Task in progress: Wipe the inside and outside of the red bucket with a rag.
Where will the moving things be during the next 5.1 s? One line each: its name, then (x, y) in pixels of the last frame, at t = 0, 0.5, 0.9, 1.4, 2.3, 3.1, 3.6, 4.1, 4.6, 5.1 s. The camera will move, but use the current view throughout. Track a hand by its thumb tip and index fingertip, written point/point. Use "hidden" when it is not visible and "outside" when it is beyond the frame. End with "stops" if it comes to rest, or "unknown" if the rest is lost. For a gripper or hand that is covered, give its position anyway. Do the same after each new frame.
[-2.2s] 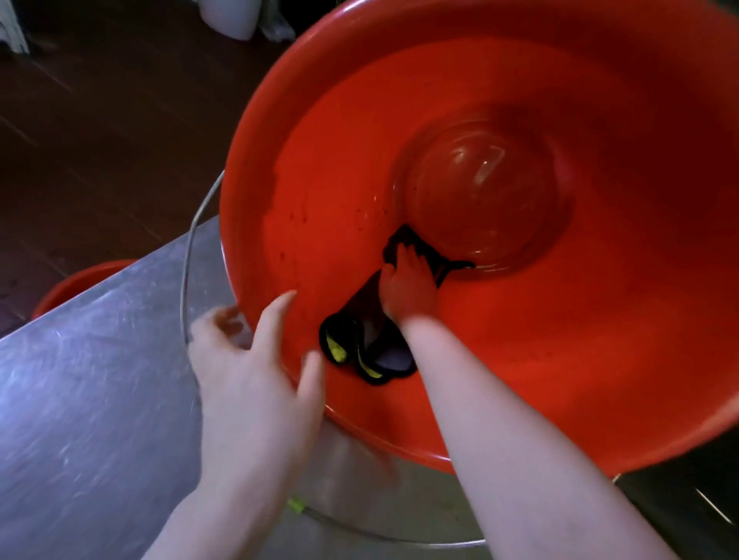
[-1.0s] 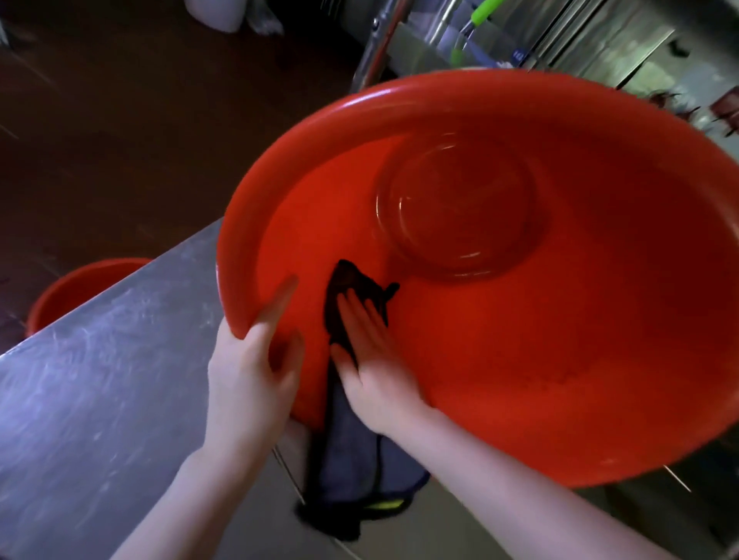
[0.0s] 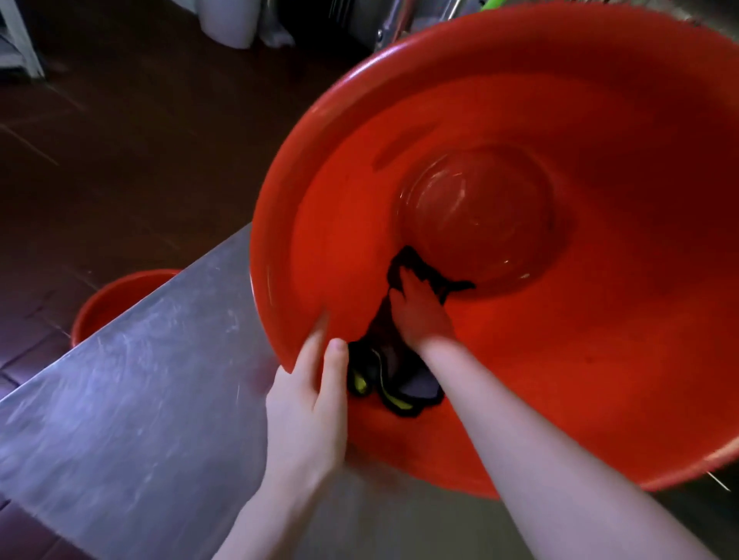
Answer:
red plastic bucket with wire handle: (508, 242) (483, 228) (469, 238) (463, 236) (469, 229) (488, 256) (509, 268) (505, 252) (516, 262) (501, 254)
dark grey and yellow rag: (395, 341) (378, 321) (401, 336) (338, 383) (415, 399) (385, 339) (429, 368) (371, 379) (429, 359) (375, 380)
left hand: (335, 332)/(329, 304) (330, 359)/(324, 318) (283, 318)/(282, 263) (299, 336)/(281, 282) (306, 342)/(296, 284) (314, 352)/(308, 315) (322, 352)/(311, 270) (325, 355)/(322, 294) (314, 297)/(329, 224) (330, 347)/(322, 293)
right hand: (394, 291)/(404, 268) (385, 272)/(397, 255) (392, 286)/(397, 257) (328, 309)/(344, 268) (405, 343)/(428, 305) (394, 290)/(415, 275) (434, 311)/(450, 290) (381, 306)/(395, 276) (432, 302)/(446, 280) (378, 312)/(391, 279)

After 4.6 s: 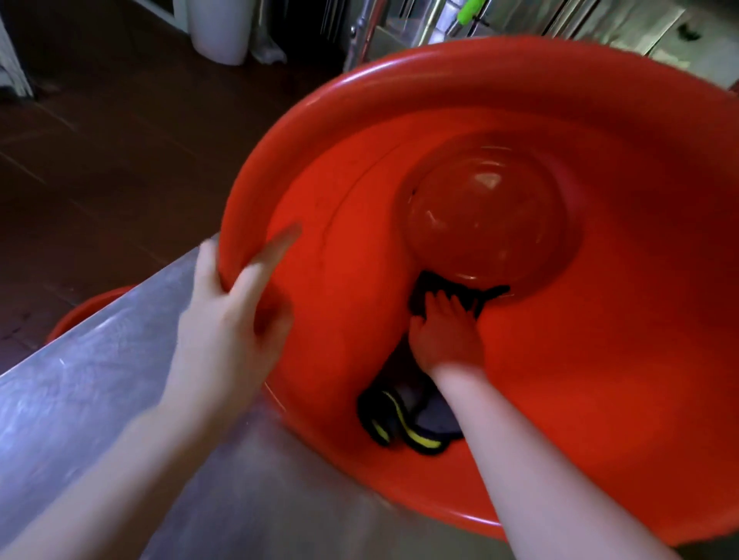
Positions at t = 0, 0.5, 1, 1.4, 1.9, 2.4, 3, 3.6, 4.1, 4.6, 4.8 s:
red plastic bucket with wire handle: (502, 266) (486, 257) (476, 252) (481, 258) (489, 249) (533, 251) (483, 252) (522, 173) (537, 133) (551, 124) (543, 131)
dark grey and yellow rag: (418, 375) (356, 401) (344, 404) (386, 352) (384, 351) (373, 451) outside (524, 254) (406, 240) (374, 237) (372, 226)
left hand: (278, 311)/(287, 227) (298, 367)/(286, 307) (296, 364)/(283, 305) (273, 307)/(271, 242) (318, 393)/(301, 332) (308, 318)/(295, 267) (218, 192)/(247, 89) outside (426, 10)/outside outside outside
right hand: (419, 313)/(434, 288) (358, 325)/(372, 289) (341, 336)/(352, 289) (395, 300)/(406, 275) (392, 303)/(395, 280) (328, 454)/(361, 328) (373, 545)/(343, 472) (534, 209)/(537, 204) (399, 269)/(405, 235) (381, 269)/(356, 257) (376, 270)/(361, 205)

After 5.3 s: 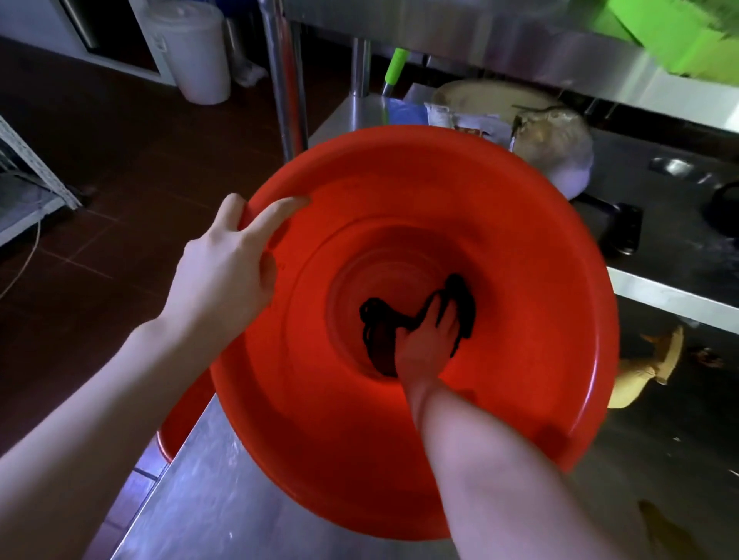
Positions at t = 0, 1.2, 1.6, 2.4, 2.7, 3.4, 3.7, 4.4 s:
red plastic bucket with wire handle: (416, 326) (431, 332) (432, 335) (427, 333) (425, 336) (431, 344) (437, 340) (443, 346)
dark grey and yellow rag: (410, 326) (405, 292) (395, 343) (357, 342) (369, 344) (405, 340) (351, 324) (374, 352)
left hand: (264, 254)/(301, 190) (272, 266)/(314, 202) (262, 282)/(311, 212) (252, 287)/(296, 215) (256, 283)/(297, 215) (267, 290)/(312, 222) (270, 285)/(315, 218) (275, 300)/(324, 225)
right hand: (403, 332)/(439, 300) (400, 307)/(414, 266) (394, 355)/(427, 330) (355, 361)/(342, 356) (373, 379)/(365, 380) (404, 351)/(411, 311) (351, 336)/(336, 327) (379, 374)/(373, 375)

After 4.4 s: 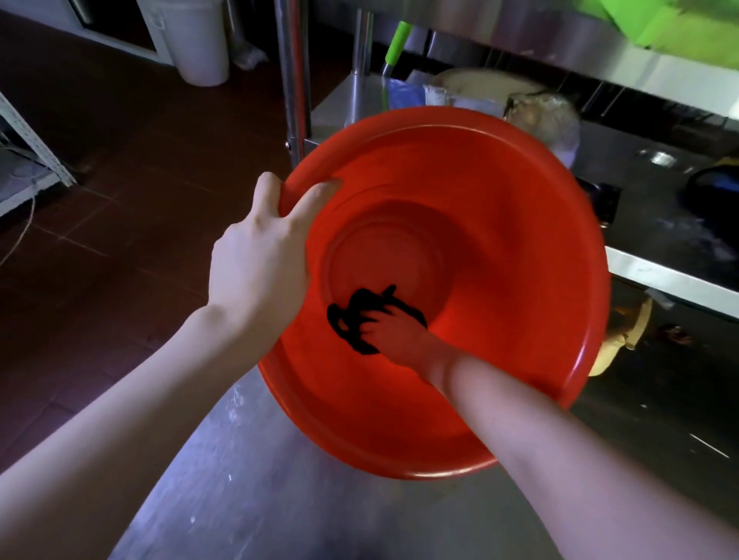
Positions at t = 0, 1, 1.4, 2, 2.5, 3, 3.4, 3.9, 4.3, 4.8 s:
red plastic bucket with wire handle: (430, 291) (438, 293) (439, 293) (447, 299) (447, 305) (413, 288) (383, 337) (296, 333) (268, 404) (291, 412)
dark grey and yellow rag: (367, 318) (414, 248) (379, 297) (363, 298) (420, 310) (414, 295) (491, 319) (573, 415) (405, 275) (302, 350)
left hand: (280, 246)/(327, 177) (282, 260)/(314, 193) (284, 262)/(316, 193) (287, 267)/(320, 196) (287, 281)/(318, 208) (286, 287)/(278, 217) (383, 351)/(365, 286) (298, 349)/(361, 313) (184, 307)/(202, 226) (208, 274)/(235, 263)
right hand: (371, 337)/(366, 339) (403, 260)/(387, 231) (385, 310)/(357, 290) (359, 315)/(335, 297) (422, 327)/(427, 286) (445, 283)/(411, 260) (540, 324)/(510, 272) (659, 422)/(681, 377) (470, 236)/(443, 158) (310, 353)/(347, 276)

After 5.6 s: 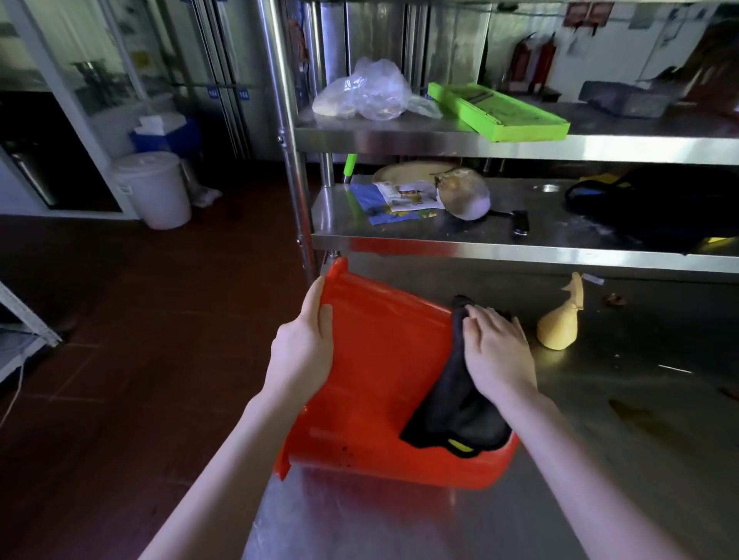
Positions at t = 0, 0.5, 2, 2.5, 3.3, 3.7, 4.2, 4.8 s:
red plastic bucket with wire handle: (393, 381) (394, 377) (424, 353) (436, 356) (419, 363) (422, 360) (421, 351) (422, 367)
dark grey and yellow rag: (460, 393) (416, 378) (437, 366) (378, 354) (360, 367) (492, 374) (408, 354) (364, 365)
left hand: (324, 299)/(323, 269) (318, 308)/(315, 278) (354, 297)/(355, 269) (351, 317)/(350, 285) (334, 286)/(334, 268) (347, 309)/(343, 280) (339, 330)/(339, 298) (340, 317)/(335, 292)
right hand: (473, 320)/(471, 308) (427, 322)/(429, 304) (451, 328)/(458, 304) (364, 314)/(366, 285) (339, 340)/(347, 299) (503, 325)/(512, 308) (403, 307)/(411, 285) (350, 320)/(358, 286)

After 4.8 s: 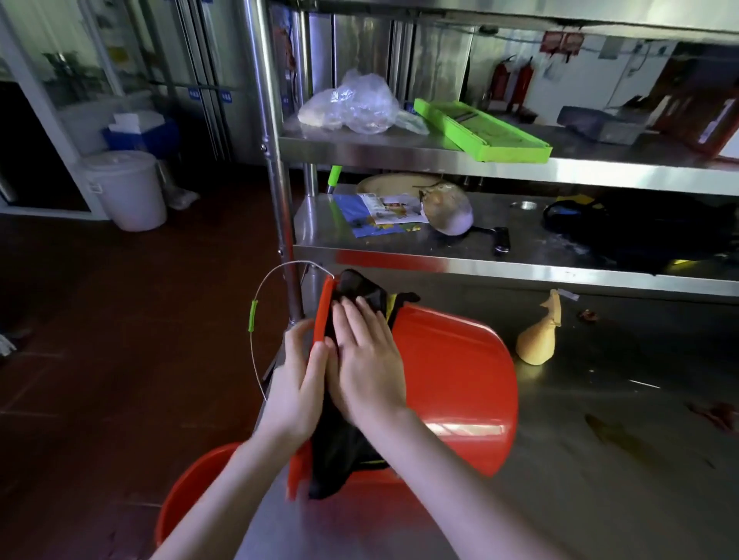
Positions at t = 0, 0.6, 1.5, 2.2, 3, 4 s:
red plastic bucket with wire handle: (406, 390) (400, 375) (402, 387) (393, 379) (380, 392) (395, 374)
dark grey and yellow rag: (346, 387) (459, 383) (352, 378) (452, 391) (438, 382) (426, 375)
left hand: (323, 337)/(318, 310) (331, 346)/(324, 306) (310, 365)/(310, 323) (322, 315)/(331, 305) (289, 362)/(294, 330) (308, 342)/(308, 316)
right hand: (332, 339)/(341, 304) (454, 324)/(466, 305) (329, 316)/(333, 290) (457, 347)/(463, 323) (440, 312)/(443, 321) (417, 317)/(430, 303)

